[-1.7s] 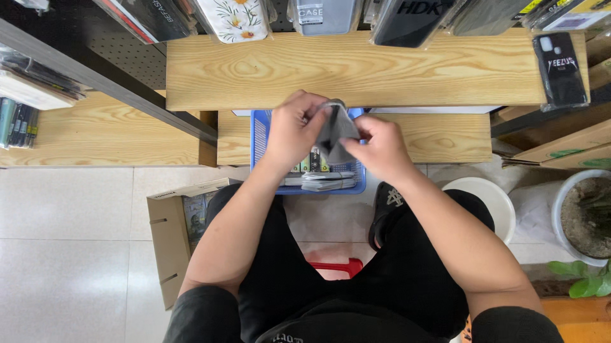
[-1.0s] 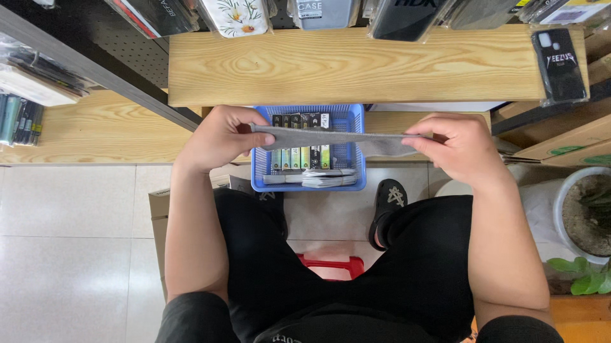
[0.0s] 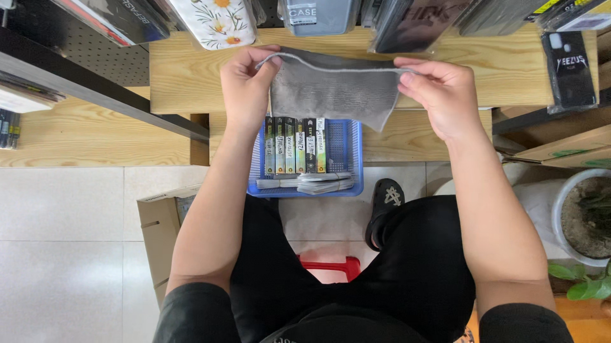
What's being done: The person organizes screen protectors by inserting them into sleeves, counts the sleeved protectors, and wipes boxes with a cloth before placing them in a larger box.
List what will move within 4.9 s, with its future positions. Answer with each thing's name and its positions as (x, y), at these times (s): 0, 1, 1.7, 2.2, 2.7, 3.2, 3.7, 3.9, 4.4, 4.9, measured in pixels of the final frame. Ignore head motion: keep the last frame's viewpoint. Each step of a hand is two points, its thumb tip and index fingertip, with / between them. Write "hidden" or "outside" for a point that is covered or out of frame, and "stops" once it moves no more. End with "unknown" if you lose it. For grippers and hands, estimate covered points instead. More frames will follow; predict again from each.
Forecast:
gray cleaning cloth: (334, 91) (335, 78) (336, 81) (341, 106) (339, 116) (338, 122) (335, 124) (336, 111) stops
left hand: (276, 60)/(278, 60) (283, 98)/(281, 96) (293, 118)/(293, 104) (274, 105)/(280, 95) (270, 116)/(270, 105) (260, 125)/(272, 113) (266, 125)/(268, 113) (268, 114)/(264, 100) (259, 100)/(259, 89) (257, 95)/(256, 82)
right hand: (401, 80)/(399, 71) (387, 89)/(384, 85) (390, 105)/(388, 100) (417, 98)/(415, 89) (413, 113)/(408, 99) (411, 117)/(409, 101) (411, 115)/(409, 104) (417, 104)/(418, 94) (423, 102)/(428, 91) (424, 100)/(431, 90)

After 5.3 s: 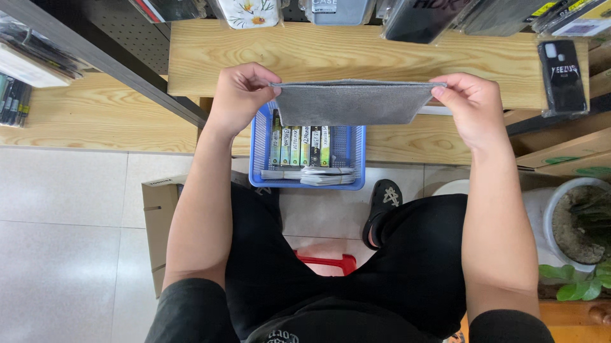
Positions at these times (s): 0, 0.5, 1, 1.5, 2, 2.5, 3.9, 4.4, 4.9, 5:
gray cleaning cloth: (351, 103) (344, 116) (346, 61) (345, 67) (346, 68) (345, 71) (355, 73) (349, 81) (356, 97) (358, 87)
left hand: (279, 89)/(279, 84) (272, 104)/(275, 99) (277, 79)/(288, 79) (305, 96)/(310, 88) (337, 104)/(336, 93) (342, 64)/(337, 40) (327, 76)/(308, 39) (298, 99)/(302, 94) (290, 67)/(289, 68) (289, 67)/(287, 67)
right hand: (434, 91)/(431, 82) (420, 106)/(415, 102) (411, 83)/(405, 78) (385, 93)/(379, 86) (344, 103)/(349, 92) (342, 64)/(343, 44) (385, 79)/(398, 49) (402, 105)/(393, 96) (433, 81)/(429, 83) (429, 75)/(428, 80)

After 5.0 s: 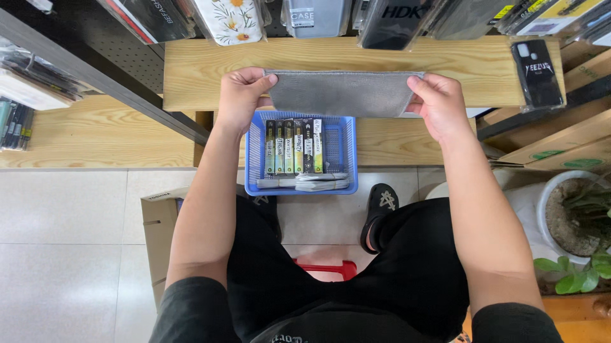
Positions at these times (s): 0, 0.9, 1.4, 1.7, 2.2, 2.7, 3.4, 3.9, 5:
gray cleaning cloth: (341, 93) (331, 109) (330, 112) (332, 108) (337, 115) (327, 107) (332, 81) (329, 80) (320, 101)
left hand: (275, 78)/(273, 78) (340, 109)/(333, 102) (337, 109)/(329, 103) (338, 112)/(329, 96) (331, 112)/(331, 99) (305, 99)/(305, 89) (307, 56)/(302, 56) (329, 77)/(318, 51) (305, 121)/(303, 84)
right hand: (407, 78)/(406, 84) (342, 112)/(342, 112) (339, 113)/(335, 108) (344, 117)/(336, 104) (349, 114)/(355, 96) (357, 113)/(358, 105) (355, 55)/(355, 43) (329, 73)/(336, 49) (317, 118)/(306, 108)

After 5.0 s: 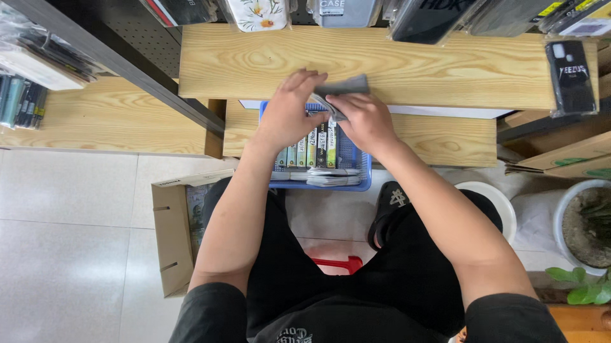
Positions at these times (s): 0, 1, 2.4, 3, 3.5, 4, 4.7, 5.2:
gray cleaning cloth: (341, 95) (370, 164) (372, 119) (413, 103) (407, 105) (436, 105) (336, 139) (324, 167)
King Kong Glass screen protector box: (292, 133) (292, 133) hidden (287, 135) (315, 143) (382, 110) (287, 111) (315, 115)
left hand: (324, 116)/(325, 77) (369, 162)/(361, 159) (329, 107)/(336, 106) (289, 147)/(283, 145) (306, 141)/(286, 141) (318, 98)/(344, 86) (271, 92)/(267, 78) (280, 105)/(327, 96)
right hand: (336, 113)/(326, 102) (365, 148)/(375, 145) (401, 96)/(375, 94) (447, 82)/(423, 79) (435, 87)/(421, 84) (425, 84)/(422, 78) (353, 159)/(328, 134) (305, 214)/(298, 170)

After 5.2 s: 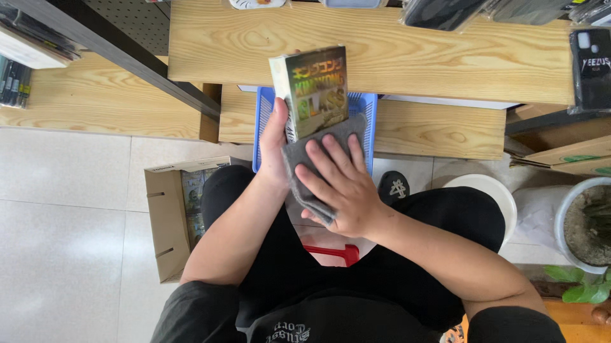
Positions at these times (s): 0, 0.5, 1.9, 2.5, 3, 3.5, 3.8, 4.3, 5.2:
gray cleaning cloth: (323, 167) (401, 108) (379, 134) (321, 179) (373, 141) (393, 182) (399, 157) (394, 160) (400, 163)
King Kong Glass screen protector box: (315, 112) (358, 158) (348, 162) (316, 122) (344, 173) (371, 155) (366, 172) (365, 188) (372, 187)
left hand: (277, 97)/(329, 87) (348, 135)/(364, 101) (339, 137)/(354, 103) (277, 96)/(320, 76) (337, 153)/(351, 113) (366, 202)/(376, 149) (365, 206)/(374, 154) (373, 226)/(371, 137) (374, 232)/(381, 145)
right hand: (302, 216)/(294, 169) (409, 121)/(402, 70) (354, 178)/(366, 116) (301, 230)/(292, 182) (361, 190)/(372, 124) (428, 254)/(378, 196) (429, 220)/(378, 163) (426, 216)/(374, 167) (428, 215)/(382, 153)

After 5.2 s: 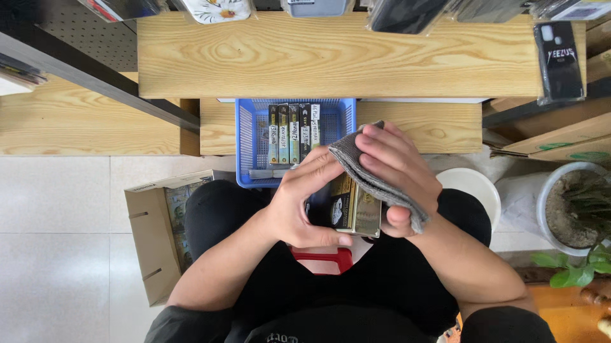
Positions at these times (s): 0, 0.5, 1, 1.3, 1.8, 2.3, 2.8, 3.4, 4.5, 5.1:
gray cleaning cloth: (374, 173) (372, 168) (335, 178) (308, 190) (346, 135) (303, 193) (335, 137) (352, 176) (319, 226) (361, 149)
King Kong Glass screen protector box: (349, 198) (342, 198) (295, 149) (304, 152) (328, 188) (281, 139) (328, 186) (285, 136) (274, 140) (328, 177)
left hand: (355, 244)/(355, 156) (349, 225)/(354, 146) (257, 119)/(291, 89) (271, 128)/(290, 87) (319, 152)/(330, 116) (234, 111)/(264, 76) (320, 149)/(322, 118) (246, 119)/(271, 106) (243, 105)/(277, 98) (311, 145)/(318, 127)
right hand: (404, 225)/(357, 163) (393, 211)/(352, 160) (333, 237)/(313, 181) (295, 243)/(282, 195) (345, 169)/(344, 106) (290, 247)/(277, 196) (332, 169)/(337, 109) (377, 212)/(335, 154) (343, 281)/(308, 230) (383, 180)/(353, 132)

